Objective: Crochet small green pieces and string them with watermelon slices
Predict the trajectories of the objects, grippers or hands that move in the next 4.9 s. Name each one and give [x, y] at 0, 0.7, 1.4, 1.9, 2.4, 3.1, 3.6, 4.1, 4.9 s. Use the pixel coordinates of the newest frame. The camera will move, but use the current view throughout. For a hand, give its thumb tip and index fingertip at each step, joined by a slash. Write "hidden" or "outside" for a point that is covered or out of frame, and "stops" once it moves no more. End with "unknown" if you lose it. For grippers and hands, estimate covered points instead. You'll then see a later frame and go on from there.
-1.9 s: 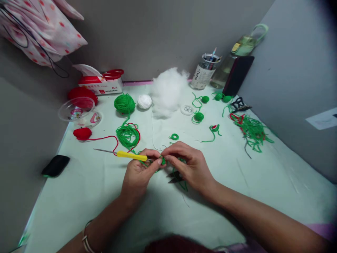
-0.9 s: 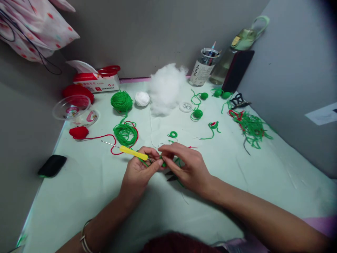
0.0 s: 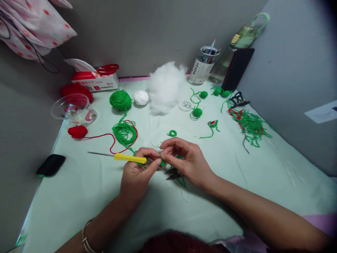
yellow-handled crochet hook: [130, 158] [131, 151] [130, 151] [131, 152] [134, 152] [137, 151] [139, 150] [139, 148] [238, 227]
small green crochet piece: [162, 162] [161, 161] [160, 161] [160, 159] [163, 163] [161, 166] [160, 168] [160, 168] outside
left hand: [162, 158]/[157, 156] [163, 157]/[157, 153] [161, 156]/[155, 151] [162, 155]/[160, 153] [164, 157]/[163, 158] [166, 156]/[165, 163] [166, 159]/[163, 163] [165, 160]/[161, 164] unknown
right hand: [161, 154]/[161, 150] [161, 154]/[161, 153] [162, 155]/[159, 158] [164, 151]/[165, 156] [163, 152]/[162, 158] [162, 153]/[164, 159] [164, 151]/[166, 157] [166, 147]/[167, 153] [233, 235]/[207, 212]

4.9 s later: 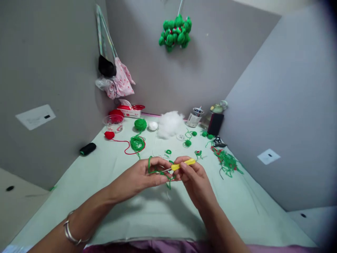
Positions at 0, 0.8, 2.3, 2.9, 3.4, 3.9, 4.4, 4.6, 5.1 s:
yellow-handled crochet hook: [183, 164] [192, 181] [204, 192] [202, 199] [199, 195] [201, 185] [202, 188] [201, 198] [207, 188]
small green crochet piece: [168, 177] [165, 181] [182, 184] [181, 184] [175, 182] [177, 183] [177, 182] [177, 184] [181, 187]
left hand: [170, 178]/[175, 170] [165, 176]/[169, 169] [159, 161]/[172, 154] [183, 187]/[180, 172] [178, 181]/[176, 168] [181, 182]/[176, 166] [181, 182]/[173, 163] [179, 184]/[170, 162] [185, 189]/[179, 166]
right hand: [180, 162]/[175, 164] [191, 179]/[184, 175] [184, 183]/[186, 180] [183, 184]/[185, 182] [181, 183]/[179, 180] [187, 180]/[183, 176] [187, 182]/[183, 177] [182, 185]/[177, 179] [194, 182]/[189, 180]

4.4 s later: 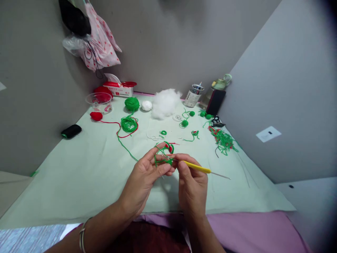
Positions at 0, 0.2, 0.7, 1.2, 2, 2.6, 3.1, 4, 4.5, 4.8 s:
yellow-handled crochet hook: [196, 167] [195, 178] [203, 167] [203, 162] [216, 177] [207, 199] [192, 204] [202, 191] [189, 201] [203, 178]
small green crochet piece: [170, 162] [169, 164] [174, 167] [173, 167] [173, 167] [171, 163] [173, 166] [174, 170] stops
left hand: [173, 162]/[166, 142] [172, 164]/[163, 141] [178, 169]/[172, 145] [175, 167]/[173, 149] [174, 165]/[169, 144] [173, 164]/[168, 143] [178, 166]/[174, 150] [176, 165]/[177, 155] [179, 168]/[179, 156] [179, 168]/[177, 153]
right hand: [180, 161]/[176, 157] [175, 165]/[169, 159] [188, 161]/[182, 159] [194, 160]/[187, 162] [191, 172]/[183, 169] [181, 177]/[176, 172] [177, 177]/[171, 168] [182, 173]/[176, 167] [178, 174]/[174, 166] [181, 171]/[175, 165]

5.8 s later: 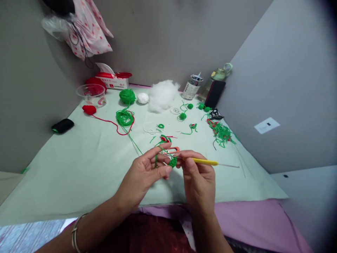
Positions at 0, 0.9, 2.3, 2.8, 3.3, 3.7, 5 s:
yellow-handled crochet hook: [204, 162] [204, 159] [205, 161] [208, 158] [199, 196] [209, 169] [208, 166]
left hand: [175, 166]/[172, 143] [173, 160]/[172, 143] [177, 162]/[172, 140] [171, 162]/[169, 141] [174, 162]/[172, 145] [174, 162]/[173, 146] [178, 162]/[177, 149]
right hand: [186, 158]/[182, 156] [190, 155]/[184, 156] [188, 158]/[181, 159] [195, 158]/[186, 160] [179, 171]/[170, 166] [187, 162]/[180, 161] [184, 161]/[178, 158]

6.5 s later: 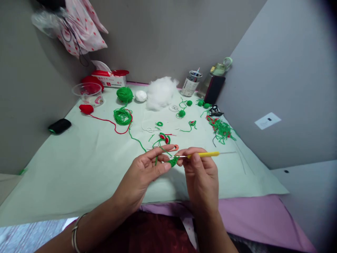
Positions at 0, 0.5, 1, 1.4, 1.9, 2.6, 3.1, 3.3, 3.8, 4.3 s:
yellow-handled crochet hook: [204, 155] [212, 161] [217, 167] [214, 160] [216, 163] [218, 172] [218, 173] [219, 171] [218, 170] [189, 203]
right hand: [193, 152]/[184, 153] [192, 161]/[183, 161] [195, 162]/[186, 162] [198, 157]/[189, 158] [195, 160]/[185, 160] [195, 165]/[185, 166] [194, 166]/[185, 165] [195, 165]/[186, 165] [194, 163]/[185, 164] [173, 174]/[168, 167]

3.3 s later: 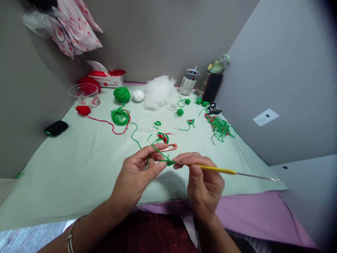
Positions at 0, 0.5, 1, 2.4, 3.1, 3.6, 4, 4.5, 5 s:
yellow-handled crochet hook: [216, 169] [215, 168] [187, 202] [206, 160] [204, 175] [207, 169] [202, 164] [204, 159] [212, 160]
left hand: [169, 161]/[168, 146] [169, 161]/[168, 148] [171, 161]/[168, 142] [172, 160]/[171, 145] [172, 158]/[174, 148] [170, 158]/[165, 139] [173, 162]/[169, 143] [173, 161]/[174, 146] [168, 160]/[171, 149]
right hand: [193, 164]/[183, 164] [191, 162]/[182, 163] [171, 173]/[165, 167] [187, 157]/[180, 155] [184, 162]/[177, 158] [183, 160]/[176, 156] [180, 160]/[173, 158] [188, 155]/[180, 153] [194, 158]/[183, 158]

